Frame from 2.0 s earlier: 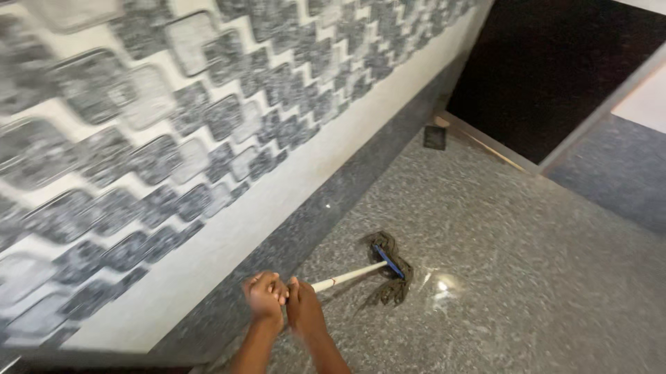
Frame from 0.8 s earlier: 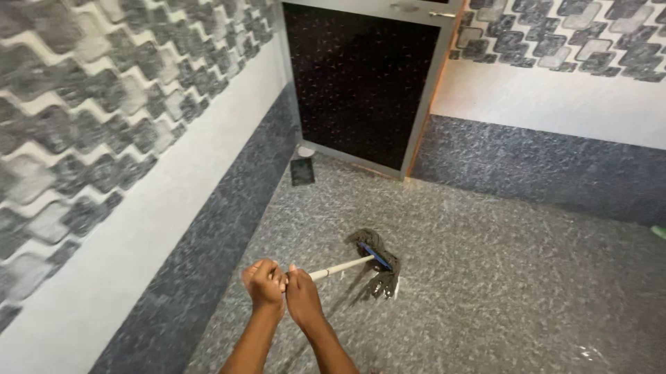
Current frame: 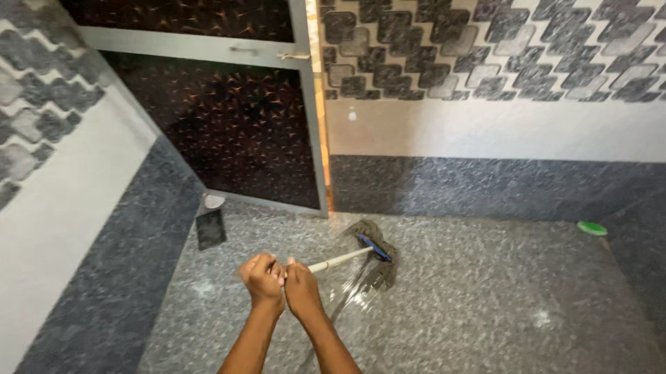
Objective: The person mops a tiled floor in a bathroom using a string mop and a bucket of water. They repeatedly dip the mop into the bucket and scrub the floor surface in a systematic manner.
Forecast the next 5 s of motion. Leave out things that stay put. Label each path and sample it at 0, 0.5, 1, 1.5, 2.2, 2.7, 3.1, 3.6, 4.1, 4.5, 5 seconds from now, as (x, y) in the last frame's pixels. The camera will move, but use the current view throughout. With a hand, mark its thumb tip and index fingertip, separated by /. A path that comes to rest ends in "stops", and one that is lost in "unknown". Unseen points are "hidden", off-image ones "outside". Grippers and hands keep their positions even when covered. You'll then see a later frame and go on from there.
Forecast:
string mop with white handle and blue clamp: (370, 249) (389, 232) (391, 253) outside outside outside outside outside hidden hidden outside
left hand: (270, 256)/(269, 272) (311, 230)/(311, 244) (317, 266)/(318, 282) outside outside outside outside unknown
right hand: (292, 261)/(288, 277) (325, 240)/(318, 254) (328, 269)/(320, 284) outside outside outside outside outside unknown

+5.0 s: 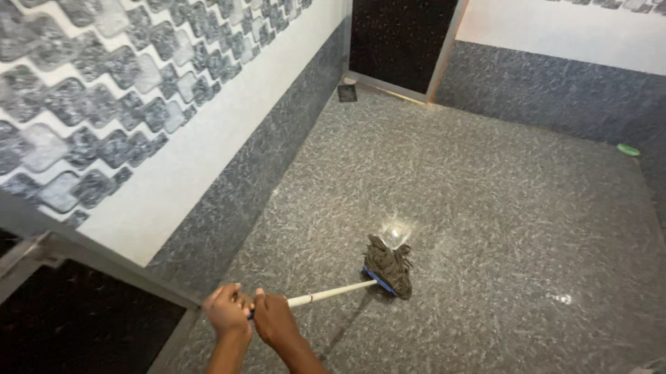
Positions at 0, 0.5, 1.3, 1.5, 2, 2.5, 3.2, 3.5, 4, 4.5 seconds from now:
string mop with white handle and blue clamp: (376, 283) (442, 248) (515, 210) (536, 207) (618, 202) (655, 173) outside outside outside outside
left hand: (235, 284)/(235, 295) (339, 232)/(341, 243) (435, 177)/(432, 187) (455, 174)/(455, 184) (537, 162)/(538, 172) (585, 130)/(585, 142) (647, 105)/(651, 115) outside outside outside
right hand: (257, 293)/(256, 311) (355, 242)/(348, 260) (441, 193)/(432, 206) (463, 189)/(452, 203) (538, 181)/(523, 191) (579, 152)/(561, 163) (646, 124)/(634, 136) outside outside (640, 126)/(634, 131)

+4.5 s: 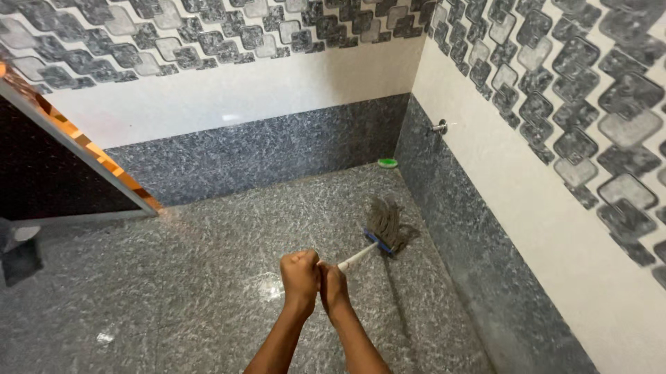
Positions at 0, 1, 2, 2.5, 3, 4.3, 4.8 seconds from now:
string mop with white handle and blue clamp: (377, 244) outside outside outside outside outside outside
left hand: (313, 258)/(310, 273) outside outside outside outside (327, 373)/(317, 372) outside
right hand: (321, 264)/(316, 278) outside outside outside (375, 373)/outside outside outside

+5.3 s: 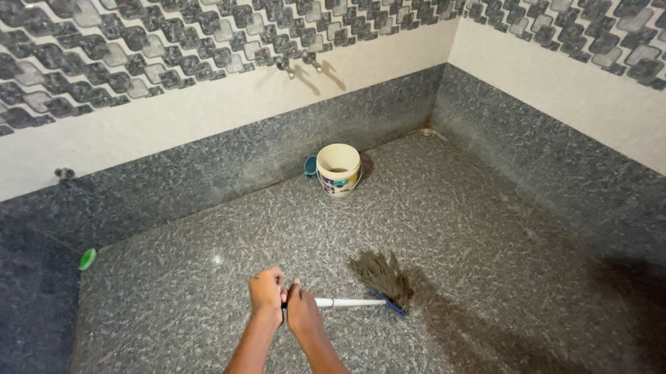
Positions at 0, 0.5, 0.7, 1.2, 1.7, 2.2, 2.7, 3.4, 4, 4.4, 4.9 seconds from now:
string mop with white handle and blue clamp: (386, 302) (406, 299) (409, 298) (428, 290) (426, 244) (412, 228) (404, 203) (430, 183) (457, 189) (462, 185) (455, 185)
left hand: (281, 274)/(277, 282) (304, 255)/(303, 266) (317, 239)/(316, 250) (325, 237)/(328, 247) (332, 271)/(338, 285) (367, 273)/(376, 284) (369, 238)/(379, 246) (383, 176)/(389, 184) (403, 152)/(409, 160) (406, 148)/(413, 155) (387, 162)/(392, 162)
right hand: (294, 286)/(292, 298) (320, 269)/(312, 284) (331, 255)/(323, 269) (333, 252)/(327, 262) (348, 273)/(343, 295) (379, 271)/(374, 290) (379, 237)/(371, 257) (390, 185)/(378, 202) (408, 169)/(397, 184) (408, 167)/(402, 173) (404, 169)/(394, 188)

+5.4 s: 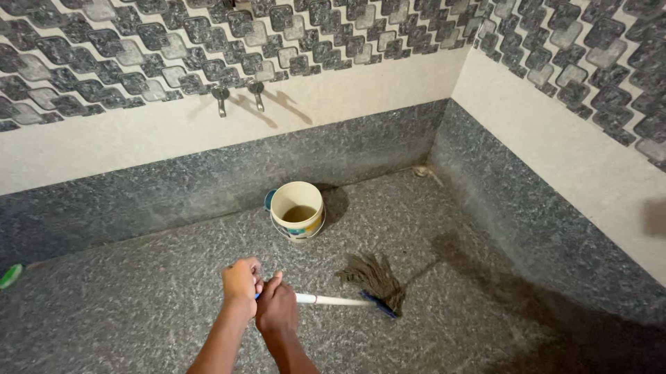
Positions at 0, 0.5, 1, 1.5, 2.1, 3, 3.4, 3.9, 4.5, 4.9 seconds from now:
string mop with white handle and blue clamp: (376, 303) (379, 288) (421, 259) (440, 251) (394, 323) (323, 350) (375, 338) (412, 302) (350, 308) (188, 342)
left hand: (256, 264)/(252, 273) (269, 255)/(267, 267) (326, 225)/(325, 235) (381, 217)/(380, 226) (278, 258)/(266, 274) (193, 302)/(190, 321) (240, 288)/(239, 301) (289, 275)/(287, 286) (210, 295)/(203, 313) outside
right hand: (276, 271)/(264, 295) (289, 267)/(280, 283) (345, 238)/(333, 253) (390, 234)/(376, 248) (289, 281)/(287, 283) (219, 315)/(216, 338) (262, 307)/(261, 323) (309, 289)/(305, 304) (237, 312)/(234, 323) outside

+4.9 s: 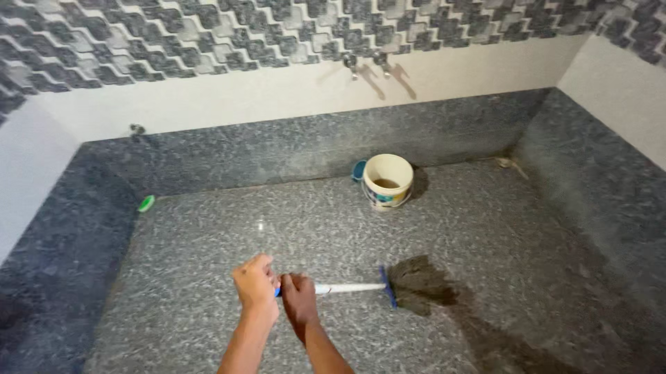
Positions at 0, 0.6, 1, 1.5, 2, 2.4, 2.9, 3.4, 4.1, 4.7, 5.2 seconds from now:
string mop with white handle and blue clamp: (386, 286) (349, 307) (392, 291) (470, 268) (458, 269) (349, 278) (287, 315) (324, 304) (461, 272) (413, 272) (305, 295)
left hand: (267, 256)/(264, 270) (201, 297)/(202, 306) (254, 279)/(254, 290) (359, 253)/(363, 262) (356, 237)/(354, 246) (226, 262)/(224, 273) (144, 294)/(143, 306) (174, 295)/(173, 307) (363, 256)/(364, 265) (306, 243)/(302, 256) (170, 264)/(168, 276)
right hand: (285, 274)/(279, 287) (224, 318)/(230, 322) (276, 291)/(277, 303) (375, 266)/(372, 281) (368, 258)/(363, 271) (250, 280)/(249, 293) (183, 308)/(183, 319) (206, 314)/(208, 322) (375, 272)/(370, 281) (323, 261)/(322, 277) (202, 283)/(201, 299)

